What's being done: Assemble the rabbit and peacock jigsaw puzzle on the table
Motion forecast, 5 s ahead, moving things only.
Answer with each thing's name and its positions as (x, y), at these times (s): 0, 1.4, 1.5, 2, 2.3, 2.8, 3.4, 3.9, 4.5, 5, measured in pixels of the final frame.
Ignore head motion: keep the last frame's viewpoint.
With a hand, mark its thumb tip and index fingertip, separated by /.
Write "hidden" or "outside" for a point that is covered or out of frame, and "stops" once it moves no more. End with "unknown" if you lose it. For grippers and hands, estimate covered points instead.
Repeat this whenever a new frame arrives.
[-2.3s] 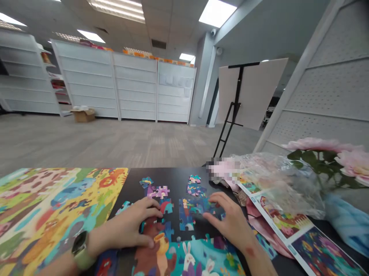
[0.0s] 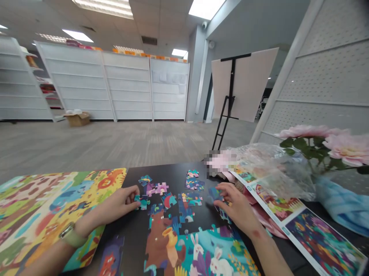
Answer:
dark blue puzzle piece with teal leaves: (215, 194) (163, 255) (162, 259) (160, 270) (159, 272) outside stops
turquoise patterned puzzle piece: (143, 202) (155, 231) (153, 234) (154, 248) (153, 249) (154, 252) (153, 252) (153, 254) stops
left hand: (141, 203)/(135, 202) (160, 218)/(161, 206) (162, 221)/(162, 210) (166, 232)/(169, 223) (165, 231)/(169, 223) (165, 235)/(170, 228) stops
right hand: (217, 199)/(216, 192) (168, 255)/(167, 207) (166, 259)/(165, 209) (159, 268)/(164, 210) (156, 273)/(162, 212) outside/(157, 218) outside/(160, 215) outside/(163, 211) outside/(164, 210) outside/(162, 213)

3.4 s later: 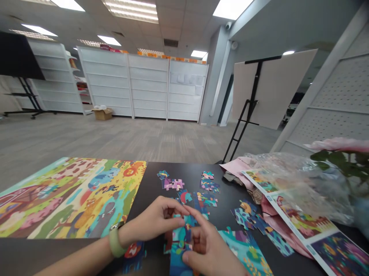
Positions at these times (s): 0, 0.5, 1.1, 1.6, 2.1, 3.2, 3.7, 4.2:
dark blue puzzle piece with teal leaves: (179, 261) (178, 262) (178, 260) (178, 261) (177, 261) (180, 250) (205, 237) (240, 209)
turquoise patterned puzzle piece: (179, 235) (179, 237) (179, 239) (179, 239) (179, 239) (165, 210) (186, 238) (151, 196)
left hand: (187, 223)/(189, 217) (187, 223)/(189, 218) (187, 226)/(189, 220) (186, 225)/(189, 220) (187, 226)/(189, 221) (174, 221)/(180, 208) (178, 250)/(193, 250) (151, 195)/(158, 196)
right hand: (179, 262)/(179, 208) (179, 264)/(182, 205) (182, 264)/(183, 204) (182, 264)/(181, 206) (183, 263)/(180, 208) (184, 258)/(177, 220) (208, 236)/(203, 218) (242, 209)/(241, 198)

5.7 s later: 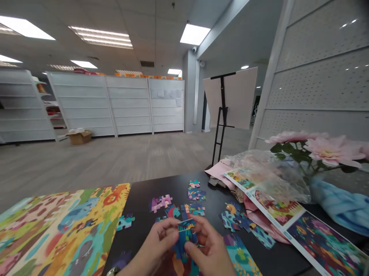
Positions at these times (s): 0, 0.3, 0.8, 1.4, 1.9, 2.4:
dark blue puzzle piece with teal leaves: (188, 234) (181, 237) (180, 233) (177, 235) (162, 218) (137, 220)
blue puzzle piece with yellow patch: (180, 228) (190, 228) (192, 230) (192, 231) (175, 217) (151, 219)
left hand: (180, 235)/(183, 227) (184, 244)/(186, 226) (179, 228)/(180, 227) (182, 237)/(178, 229) (166, 216)/(160, 212) (144, 217)/(140, 214)
right hand: (184, 242)/(188, 217) (187, 233)/(191, 242) (191, 228)/(191, 239) (190, 229)/(192, 241) (197, 225)/(193, 220) (240, 216)/(239, 214)

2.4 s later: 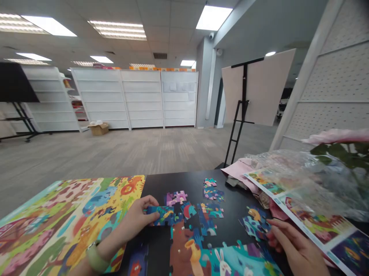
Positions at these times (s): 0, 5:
dark blue puzzle piece with teal leaves: (154, 215) (163, 182)
blue puzzle piece with yellow patch: (167, 215) (170, 182)
left hand: (161, 213)/(156, 209) (170, 182)/(167, 180)
right hand: (270, 227)/(266, 223) (300, 223)/(299, 233)

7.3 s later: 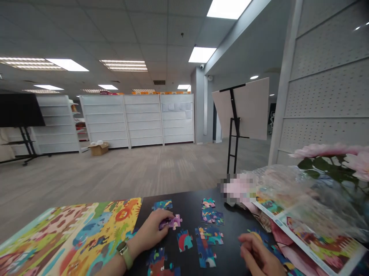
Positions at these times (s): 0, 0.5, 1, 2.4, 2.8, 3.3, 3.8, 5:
left hand: (167, 229)/(175, 220) (156, 237)/(166, 216) (172, 224)/(170, 226) (165, 234)/(172, 226) (166, 239)/(172, 234) (163, 226)/(171, 225) (151, 211)/(155, 209) (157, 233)/(165, 226)

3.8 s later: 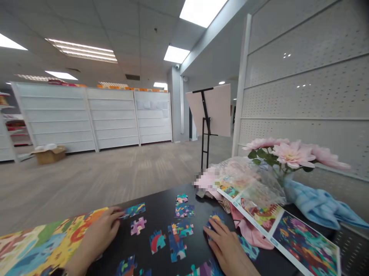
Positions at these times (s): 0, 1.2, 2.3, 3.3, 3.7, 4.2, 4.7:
purple puzzle piece: hidden hidden hidden hidden hidden (111, 230) (129, 223)
teal and pink puzzle piece: (182, 198) (182, 198) (173, 202) (126, 240) (131, 241) stops
left hand: (119, 218)/(126, 215) (126, 240)/(136, 231) (128, 238)/(132, 237) (115, 236)/(125, 235) (127, 244)/(132, 235) (106, 241)/(114, 221) (129, 221)/(129, 219)
right hand: (211, 240)/(202, 230) (187, 205)/(187, 204) (169, 203)/(172, 202) (145, 247)/(131, 238) (161, 242)/(154, 238) (167, 220)/(164, 216) (155, 235)/(148, 218)

